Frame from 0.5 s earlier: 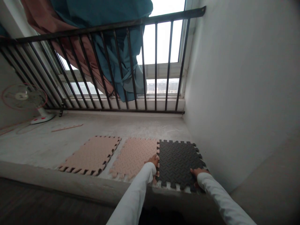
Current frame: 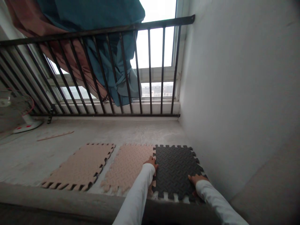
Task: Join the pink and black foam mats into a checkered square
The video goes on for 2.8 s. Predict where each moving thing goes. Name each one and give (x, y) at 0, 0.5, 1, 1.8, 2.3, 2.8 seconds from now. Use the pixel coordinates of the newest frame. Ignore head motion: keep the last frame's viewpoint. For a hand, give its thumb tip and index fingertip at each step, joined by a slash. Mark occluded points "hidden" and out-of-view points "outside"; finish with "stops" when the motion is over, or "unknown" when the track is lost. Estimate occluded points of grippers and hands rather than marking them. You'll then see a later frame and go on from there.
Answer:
black foam mat: (177, 168) (177, 167) (177, 165) (176, 168) (177, 169) (176, 188)
pink foam mat: (82, 164) (82, 164) (82, 164) (84, 163) (92, 162) (169, 156)
left hand: (157, 165)/(155, 160) (159, 161)/(157, 151) (160, 154)/(156, 147) (86, 187)/(94, 177) (105, 168)/(109, 167) (181, 174)/(179, 156)
right hand: (189, 190)/(187, 177) (188, 185)/(187, 178) (192, 179)/(188, 177) (191, 188)/(187, 178) (190, 191)/(187, 178) (194, 192)/(187, 177)

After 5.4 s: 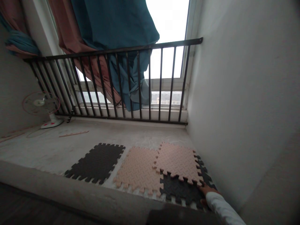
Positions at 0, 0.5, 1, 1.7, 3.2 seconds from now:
pink foam mat: (177, 161) (177, 161) (177, 161) (177, 157) (178, 142)
right hand: (207, 202)/(195, 186) (206, 202)/(196, 186) (206, 202)/(196, 187) (181, 177)/(182, 170) (183, 153)/(185, 150)

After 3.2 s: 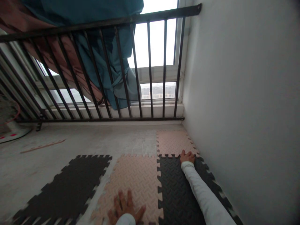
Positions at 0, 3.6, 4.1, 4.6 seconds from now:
black foam mat: (70, 187) (70, 187) (123, 147) (138, 145)
right hand: (182, 154)/(184, 150) (182, 168)/(186, 161) stops

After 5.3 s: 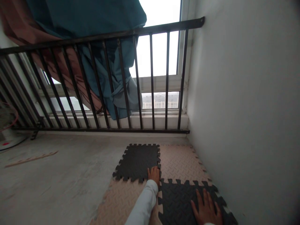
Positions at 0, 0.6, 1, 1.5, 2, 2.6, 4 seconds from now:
left hand: (157, 175)/(159, 170) (158, 175)/(160, 170) (159, 175)/(161, 169) (160, 177)/(161, 170) (163, 178)/(161, 169) (164, 180)/(161, 170) (133, 186)/(128, 176)

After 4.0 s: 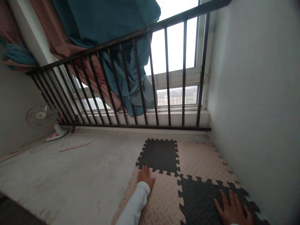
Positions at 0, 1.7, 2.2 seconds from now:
left hand: (153, 177)/(148, 168) (150, 194)/(147, 182) (153, 204)/(146, 183)
right hand: (216, 201)/(221, 191) (169, 162)/(175, 156) (170, 153)/(174, 147)

